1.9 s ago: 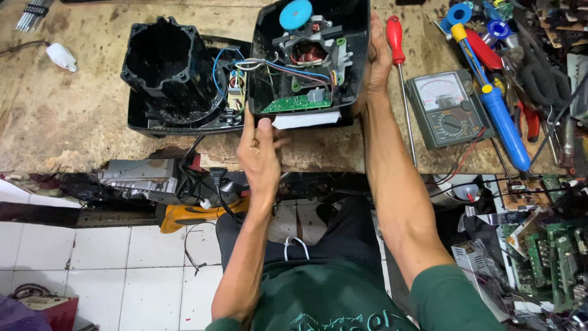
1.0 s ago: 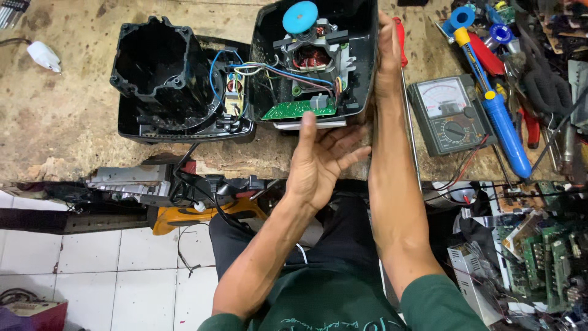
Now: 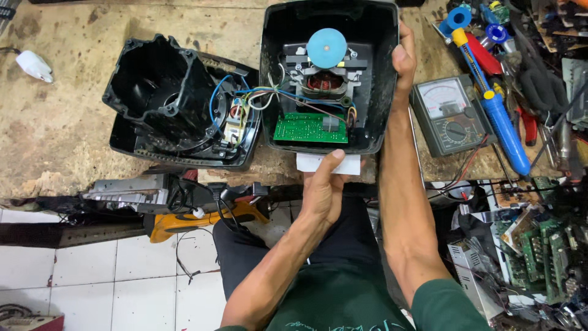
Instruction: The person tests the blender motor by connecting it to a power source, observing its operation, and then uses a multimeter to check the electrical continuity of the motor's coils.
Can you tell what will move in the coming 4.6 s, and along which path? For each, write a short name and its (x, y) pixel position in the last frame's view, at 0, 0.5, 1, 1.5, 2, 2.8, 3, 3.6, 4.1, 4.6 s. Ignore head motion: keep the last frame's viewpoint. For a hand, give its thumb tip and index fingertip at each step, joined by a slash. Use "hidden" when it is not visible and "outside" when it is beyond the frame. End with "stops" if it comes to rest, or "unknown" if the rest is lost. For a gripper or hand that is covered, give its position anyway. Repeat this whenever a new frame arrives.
black blender housing with motor: (328, 78) (332, 80) (330, 77) (331, 70) (330, 80) (334, 56) (324, 61) (324, 62) (325, 52) (324, 60)
left hand: (341, 154)/(329, 150) (340, 154)/(332, 153) (339, 152)/(333, 150) (329, 127)/(335, 125) (288, 141)/(298, 139) (289, 135)/(290, 137) (288, 132)/(286, 135) (288, 135)/(286, 133) (289, 125)/(287, 124) (288, 127)/(286, 128)
right hand: (398, 51)/(388, 22) (401, 50)/(391, 22) (402, 51)/(393, 22) (401, 31)/(382, 32) (402, 51)/(397, 25) (408, 15)/outside (390, 25)/(385, 23) (366, 37)/(385, 28) (377, 9)/(378, 18) (361, 42)/(386, 45)

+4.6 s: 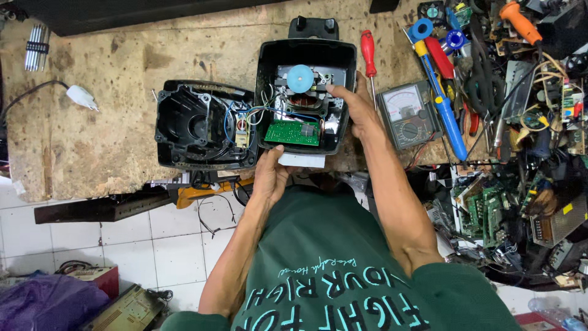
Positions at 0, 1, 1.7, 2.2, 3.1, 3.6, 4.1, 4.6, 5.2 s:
left hand: (281, 151)/(280, 150) (284, 152)/(282, 150) (282, 148)/(280, 157) (285, 147)/(283, 152) (287, 147)/(286, 152) (294, 156)/(292, 157) (283, 157)/(287, 154) (278, 158)/(286, 154) (277, 162)/(285, 161)
right hand: (331, 85)/(355, 73) (326, 95)/(347, 79) (320, 98)/(361, 76) (320, 95)/(357, 74) (320, 93)/(353, 69) (335, 100)/(367, 76) (333, 101)/(367, 74) (328, 104)/(369, 74) (322, 109)/(370, 71)

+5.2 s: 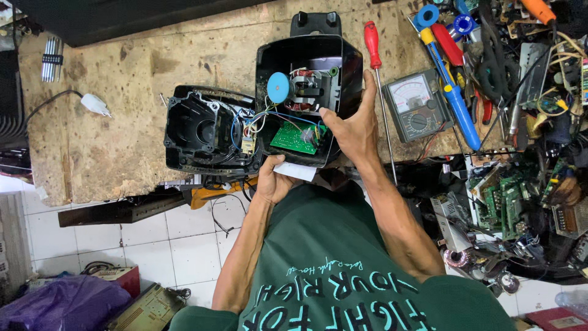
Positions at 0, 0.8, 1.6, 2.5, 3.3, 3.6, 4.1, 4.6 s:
left hand: (283, 160)/(291, 159) (285, 160)/(292, 156) (286, 161)/(292, 157) (291, 160)/(294, 161) stops
right hand: (322, 106)/(370, 65) (328, 106)/(370, 67) (328, 111)/(370, 72) (328, 108)/(370, 69) (331, 112)/(372, 73) stops

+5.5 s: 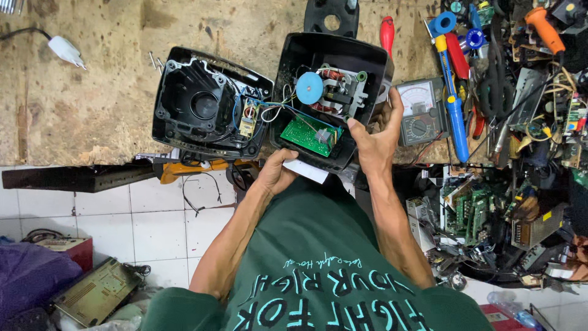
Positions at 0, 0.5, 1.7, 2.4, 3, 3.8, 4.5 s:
black blender housing with motor: (329, 99) (328, 101) (329, 102) (330, 98) (325, 86) (319, 82) (313, 77)
left hand: (297, 157)/(293, 156) (295, 159)/(291, 157) (293, 159)/(291, 157) (296, 156)/(297, 156) (295, 148)/(292, 148) (289, 128)/(288, 136) (284, 120)/(289, 114)
right hand: (351, 118)/(394, 88) (347, 119)/(390, 89) (342, 126)/(394, 92) (341, 132)/(394, 93) (352, 102)/(389, 74) (355, 79)/(378, 71) (356, 60)/(374, 55)

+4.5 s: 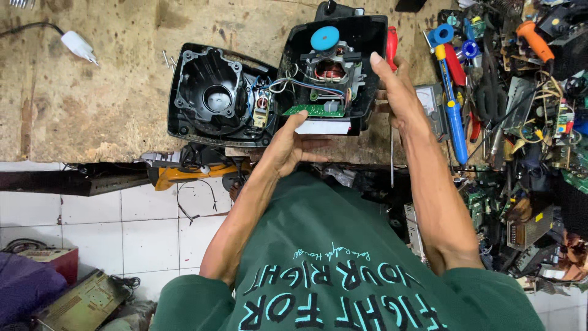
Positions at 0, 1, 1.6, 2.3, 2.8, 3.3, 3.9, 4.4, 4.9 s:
left hand: (305, 114)/(304, 112) (300, 95)/(321, 108) (299, 98)/(317, 104) (297, 97)/(320, 103) (297, 95)/(318, 103) (297, 97)/(315, 99) (298, 95)/(321, 105) stops
right hand: (378, 56)/(388, 55) (377, 33)/(381, 42) (373, 37)/(361, 55) (372, 33)/(360, 56) (371, 33)/(357, 53) (371, 34)/(359, 57) (371, 36)/(359, 55) (373, 35)/(362, 58) (372, 38)/(360, 52)

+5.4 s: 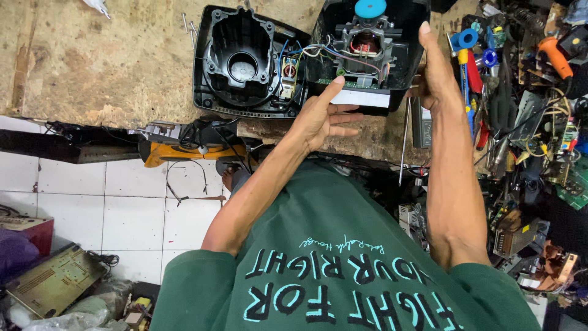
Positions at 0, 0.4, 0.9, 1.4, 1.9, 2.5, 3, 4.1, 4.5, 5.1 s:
left hand: (341, 81)/(348, 87) (343, 79)/(354, 89) (343, 83)/(347, 88) (341, 83)/(364, 98) (350, 87)/(363, 97) (357, 98)/(368, 128) (359, 84)/(359, 65) (364, 87)/(362, 64) (358, 95)/(363, 83) (363, 106)/(365, 86)
right hand: (427, 26)/(403, 50) (426, 25)/(405, 35) (426, 26)/(404, 49) (426, 28)/(422, 44) (428, 28)/(421, 43) (425, 28)/(413, 55) (431, 11)/(400, 52) (427, 16)/(404, 44) (428, 27)/(406, 51) (423, 33)/(410, 53)

